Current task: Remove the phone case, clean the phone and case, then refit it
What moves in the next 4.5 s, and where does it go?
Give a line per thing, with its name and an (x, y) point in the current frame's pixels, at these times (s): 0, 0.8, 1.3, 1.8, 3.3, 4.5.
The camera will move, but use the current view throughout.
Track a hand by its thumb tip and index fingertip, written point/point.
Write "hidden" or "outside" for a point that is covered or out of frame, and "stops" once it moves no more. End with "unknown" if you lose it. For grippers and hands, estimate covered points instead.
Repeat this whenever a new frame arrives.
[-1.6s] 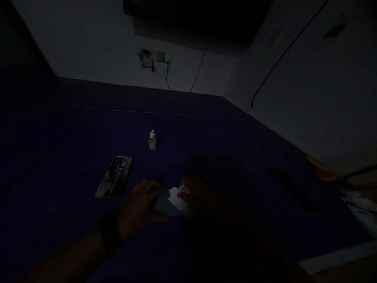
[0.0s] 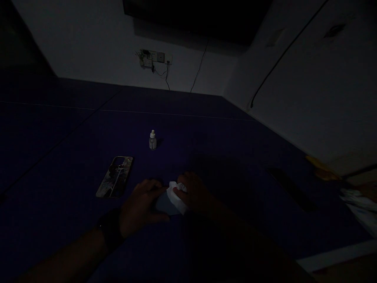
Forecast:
white tissue: (177, 197) (190, 197) (188, 203) (182, 197) (184, 198) (194, 199)
right hand: (175, 188)/(178, 187) (185, 192)/(187, 190) (181, 201)/(185, 195) (178, 194)/(181, 188) (184, 193)/(183, 192) (189, 191)/(190, 190)

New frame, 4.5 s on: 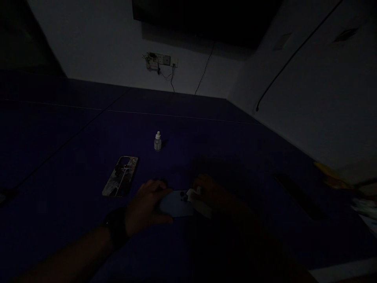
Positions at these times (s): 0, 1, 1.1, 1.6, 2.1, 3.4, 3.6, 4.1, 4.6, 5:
blue smartphone: (176, 204) (176, 204) (176, 204) (175, 203) (173, 203) (157, 205) (159, 207) (164, 210) (170, 205) (167, 210)
white tissue: (198, 201) (189, 192) (192, 194) (188, 199) (196, 202) (170, 209) (153, 208) (156, 201) (184, 189) (160, 195)
left hand: (170, 225)/(176, 194) (169, 224)/(176, 194) (169, 225)/(176, 194) (169, 225)/(176, 194) (165, 235)/(168, 186) (152, 225)/(159, 191) (152, 225)/(159, 189) (153, 230)/(160, 189) (153, 230)/(159, 194) (154, 228)/(158, 188)
right hand: (193, 193)/(194, 192) (180, 189)/(187, 185) (181, 188)/(188, 186) (179, 195)/(187, 191) (191, 200)/(194, 190) (167, 209)/(172, 173) (150, 209)/(153, 173) (153, 199)/(159, 166) (181, 191)/(185, 177) (153, 192)/(167, 176)

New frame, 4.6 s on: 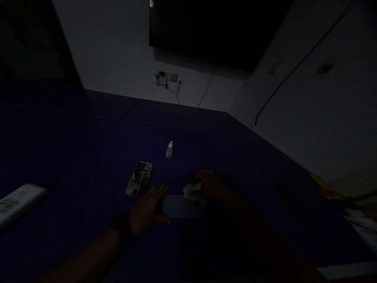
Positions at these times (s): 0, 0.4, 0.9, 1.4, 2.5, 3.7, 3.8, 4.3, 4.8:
blue smartphone: (183, 207) (179, 210) (181, 206) (177, 206) (184, 206) (208, 203) (209, 203) (186, 204) (189, 192)
patterned phone case: (140, 178) (140, 178) (140, 178) (140, 178) (142, 174) (188, 207) (187, 207) (185, 205) (187, 193)
white tissue: (194, 193) (173, 197) (194, 209) (188, 208) (188, 159) stops
left hand: (168, 228)/(172, 196) (168, 226)/(172, 191) (169, 227)/(172, 196) (168, 227)/(172, 195) (151, 186)/(145, 175) (177, 224)/(191, 189) (177, 223)/(190, 189) (171, 220)/(186, 185) (189, 212)/(186, 175)
right hand: (190, 195)/(194, 182) (167, 194)/(178, 181) (193, 210)/(198, 195) (185, 208)/(191, 191) (195, 203)/(190, 181) (212, 194)/(207, 183) (211, 194)/(207, 183) (209, 195)/(204, 186) (211, 194)/(200, 179)

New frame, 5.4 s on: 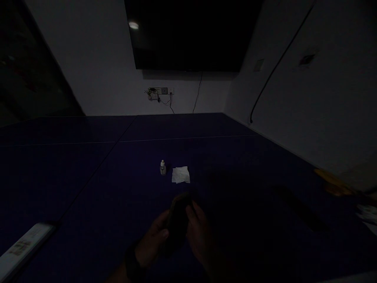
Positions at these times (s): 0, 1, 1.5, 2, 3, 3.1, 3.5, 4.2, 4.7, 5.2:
blue smartphone: (177, 221) (173, 206) (180, 236) (177, 243) (175, 222) (175, 223) (178, 216) (172, 215) (172, 223) (170, 223)
patterned phone case: (176, 221) (173, 206) (180, 236) (177, 243) (175, 222) (176, 223) (178, 217) (172, 216) (172, 224) (170, 224)
left hand: (167, 230)/(178, 212) (158, 218)/(157, 197) (174, 215)/(177, 211) (171, 214)/(175, 213) (168, 225)/(169, 226) (168, 227)/(168, 228) (173, 220)/(173, 213) (165, 224)/(166, 213) (166, 231)/(168, 220) (164, 232)/(166, 219)
right hand: (186, 205)/(183, 200) (186, 204)/(182, 198) (180, 214)/(178, 214) (182, 210)/(177, 217) (186, 221)/(184, 219) (187, 219)/(184, 221) (188, 215)/(188, 210) (184, 223)/(184, 205) (184, 223)/(179, 218) (180, 227)/(176, 219)

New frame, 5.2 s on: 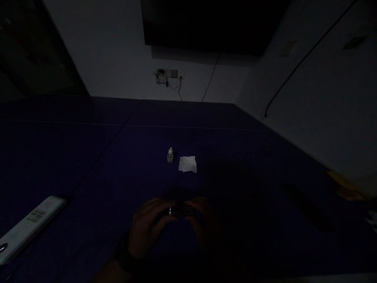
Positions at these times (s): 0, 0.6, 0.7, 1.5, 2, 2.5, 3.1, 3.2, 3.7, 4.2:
blue smartphone: (180, 211) (180, 214) (180, 215) (180, 217) (178, 202) (178, 202) (181, 206) (181, 206) (179, 205) (176, 205)
patterned phone case: (180, 211) (180, 216) (180, 216) (180, 217) (178, 204) (178, 204) (181, 208) (181, 207) (179, 206) (176, 206)
left hand: (176, 218)/(177, 206) (175, 219)/(178, 209) (175, 219)/(177, 209) (175, 219)/(177, 216) (175, 213)/(179, 209) (174, 216)/(177, 210) (180, 220)/(168, 206) (180, 222)/(168, 201) (176, 229)/(175, 197) (169, 230)/(175, 200)
right hand: (189, 214)/(187, 207) (190, 218)/(184, 209) (187, 218)/(184, 208) (186, 218)/(183, 216) (191, 210)/(183, 207) (187, 213)/(187, 203) (190, 203)/(187, 202) (190, 203)/(188, 202) (185, 207)/(183, 196) (186, 212)/(184, 196)

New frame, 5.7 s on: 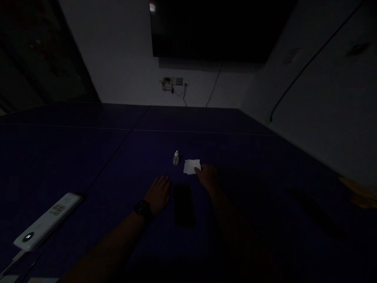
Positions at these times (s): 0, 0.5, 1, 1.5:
blue smartphone: (184, 205) (184, 205) (183, 215) (183, 208)
patterned phone case: (184, 205) (184, 205) (183, 215) (183, 208)
white tissue: (192, 167) (191, 163) (183, 199) hidden
left hand: (166, 194)/(173, 182) (169, 195)/(172, 182) (182, 237)/(177, 186) (181, 240)/(177, 185)
right hand: (196, 168)/(200, 168) (196, 171)/(191, 165) (187, 211)/(175, 205) unknown

